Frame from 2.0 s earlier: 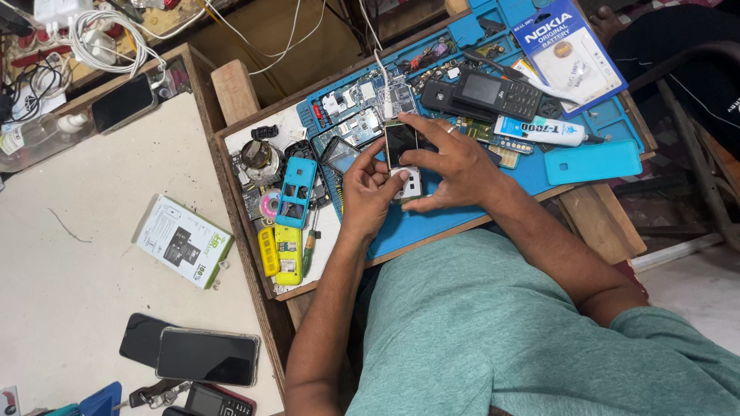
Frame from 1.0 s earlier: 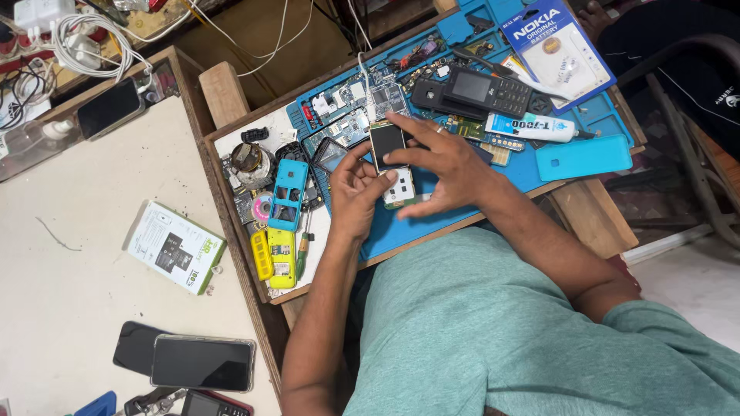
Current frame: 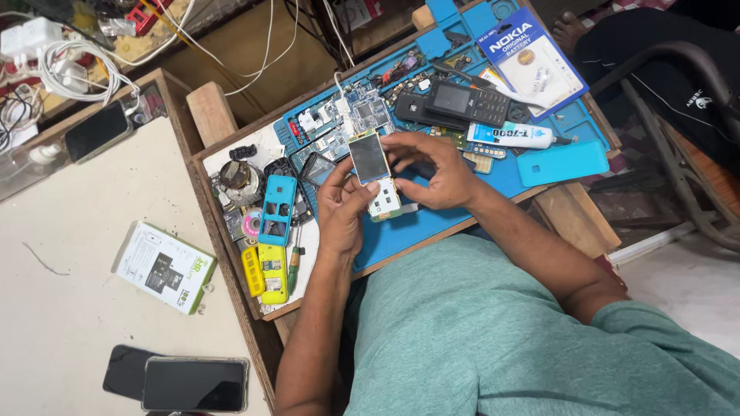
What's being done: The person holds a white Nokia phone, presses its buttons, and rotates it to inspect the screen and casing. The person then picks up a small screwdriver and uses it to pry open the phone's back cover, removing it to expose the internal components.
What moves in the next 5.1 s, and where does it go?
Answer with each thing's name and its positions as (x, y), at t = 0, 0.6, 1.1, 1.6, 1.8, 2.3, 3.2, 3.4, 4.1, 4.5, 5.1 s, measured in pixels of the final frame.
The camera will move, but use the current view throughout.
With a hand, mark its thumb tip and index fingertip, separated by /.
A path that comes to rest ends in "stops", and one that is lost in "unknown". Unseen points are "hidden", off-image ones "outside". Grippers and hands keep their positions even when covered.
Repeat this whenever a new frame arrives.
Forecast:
right hand: (396, 183)/(383, 139) (401, 177)/(386, 128) (392, 187)/(376, 132) (391, 189)/(378, 134) (392, 189)/(379, 133) (390, 183)/(380, 134) (391, 180)/(380, 135) (392, 177)/(379, 136) (397, 184)/(380, 169) stops

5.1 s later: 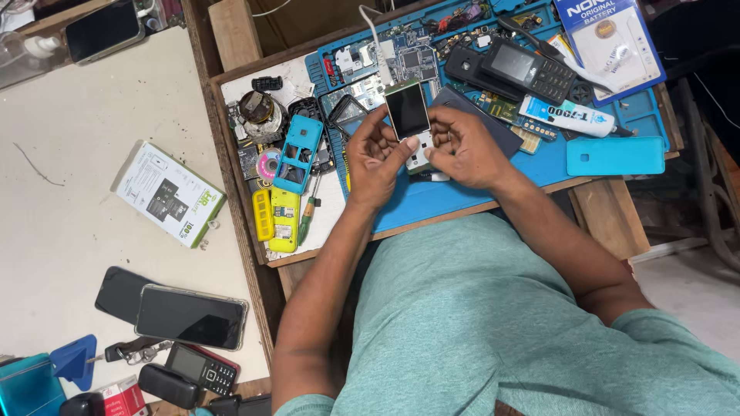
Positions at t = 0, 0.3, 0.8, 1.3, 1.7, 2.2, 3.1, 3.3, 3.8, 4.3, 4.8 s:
right hand: (428, 153)/(414, 122) (423, 174)/(428, 76) (423, 184)/(422, 80) (423, 185)/(426, 77) (424, 187)/(424, 80) (423, 188)/(423, 82) (423, 162)/(424, 96) (425, 148)/(414, 133) (427, 147)/(421, 136) (427, 146)/(425, 139) (428, 146)/(409, 126)

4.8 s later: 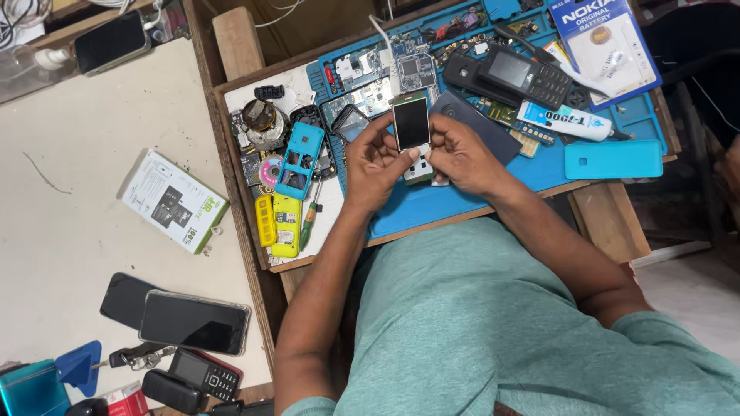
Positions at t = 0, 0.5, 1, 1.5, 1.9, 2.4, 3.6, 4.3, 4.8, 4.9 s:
right hand: (428, 152)/(409, 132) (430, 150)/(412, 132) (427, 149)/(413, 135) (430, 150)/(414, 136) (432, 149)/(415, 134) (428, 145)/(417, 134) (428, 144)/(420, 136) (429, 145)/(420, 137) (437, 143)/(415, 131) (432, 136)/(415, 132)

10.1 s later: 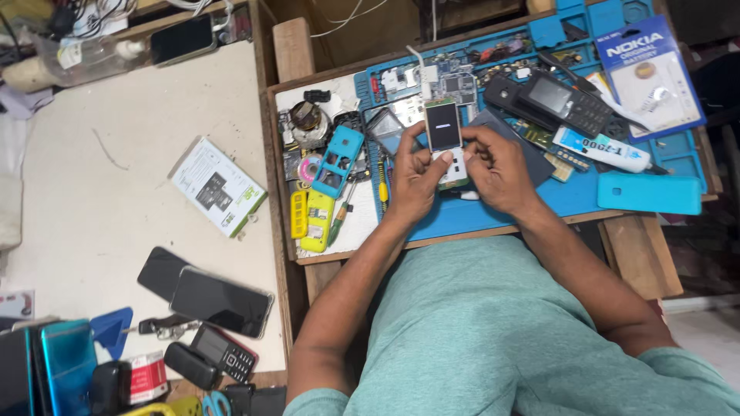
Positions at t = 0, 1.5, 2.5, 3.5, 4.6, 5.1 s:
white Nokia phone without casing: (446, 142) (444, 135) (453, 105) (456, 171) stops
left hand: (447, 155)/(433, 124) (446, 150)/(429, 117) (456, 166)/(450, 143) (447, 157)/(424, 117) stops
right hand: (468, 154)/(457, 136) (450, 136)/(446, 120) (293, 128)/(289, 122) (298, 123)/(286, 115) (321, 122)/(315, 115) (318, 125)/(303, 117)

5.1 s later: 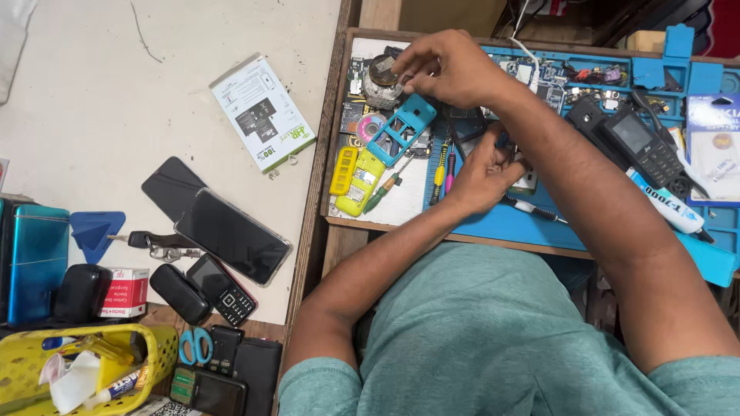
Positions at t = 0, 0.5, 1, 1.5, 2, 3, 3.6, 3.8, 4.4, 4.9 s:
tiny white SIM-like chip: (400, 86) (402, 92) (408, 89) (415, 66) hidden hidden hidden hidden hidden hidden
left hand: (524, 165)/(509, 115) (525, 167)/(509, 120) (523, 164)/(513, 134) (522, 166)/(508, 122) (525, 168)/(514, 123) (522, 168)/(512, 121) (517, 171)/(513, 128) (519, 168)/(517, 138) (514, 172)/(512, 143) (515, 172)/(511, 136)
right hand: (408, 87)/(395, 72) (411, 85)/(404, 81) (412, 86)/(403, 71) (418, 68)/(412, 55) (412, 67)/(411, 62) (411, 77)/(411, 71) (415, 88)/(399, 57) (412, 90)/(390, 50) (411, 82)/(391, 55) (410, 74)/(401, 60)

